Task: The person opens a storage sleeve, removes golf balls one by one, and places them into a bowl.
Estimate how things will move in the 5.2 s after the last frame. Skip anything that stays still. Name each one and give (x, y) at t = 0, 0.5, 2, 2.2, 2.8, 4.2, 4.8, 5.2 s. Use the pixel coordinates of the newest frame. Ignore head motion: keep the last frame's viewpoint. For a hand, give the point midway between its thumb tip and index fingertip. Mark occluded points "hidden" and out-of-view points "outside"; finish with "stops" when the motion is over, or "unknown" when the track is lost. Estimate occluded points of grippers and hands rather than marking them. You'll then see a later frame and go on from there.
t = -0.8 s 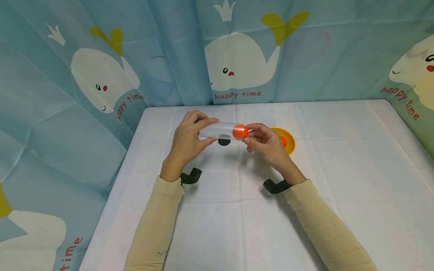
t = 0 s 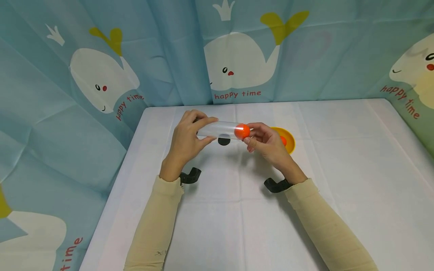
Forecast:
clear plastic storage tube: (220, 130) (219, 129) (217, 127) (217, 127) (217, 128) (218, 128) (216, 127) (213, 123)
orange golf ball: (242, 132) (246, 131) (272, 123) (276, 122) (287, 121) (274, 134) (269, 141) (269, 141)
right hand: (244, 135) (245, 134) (270, 125) (274, 124) (285, 122) (273, 133) (275, 131) (278, 127)

